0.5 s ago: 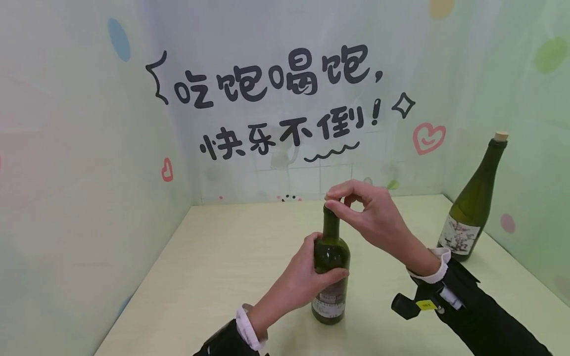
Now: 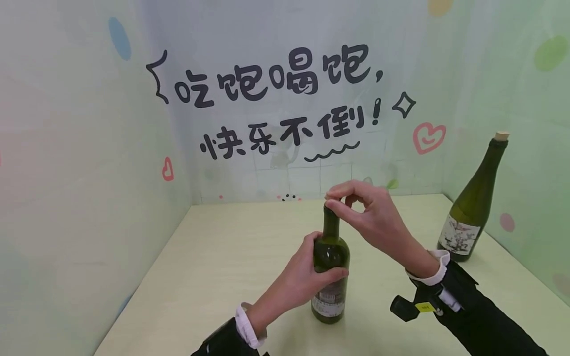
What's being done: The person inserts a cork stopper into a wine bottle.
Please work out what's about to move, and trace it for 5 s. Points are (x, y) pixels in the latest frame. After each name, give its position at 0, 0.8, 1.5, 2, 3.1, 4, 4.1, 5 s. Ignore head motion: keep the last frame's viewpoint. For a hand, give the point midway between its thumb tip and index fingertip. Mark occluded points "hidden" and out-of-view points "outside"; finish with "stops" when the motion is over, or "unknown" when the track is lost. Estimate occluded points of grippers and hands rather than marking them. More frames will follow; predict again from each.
dark green wine bottle with dark label: (330, 269) (331, 270) (330, 270) (329, 270) (344, 258) (373, 234) (376, 232) (396, 214)
tan cork stopper: (331, 199) (333, 199) (333, 199) (333, 199) (351, 188) (383, 169) (386, 167) (409, 153)
left hand: (330, 246) (305, 240) (255, 237) (231, 240) (210, 244) unknown
right hand: (323, 201) (322, 214) (316, 247) (319, 254) (334, 242) (364, 218) (367, 215) (388, 197)

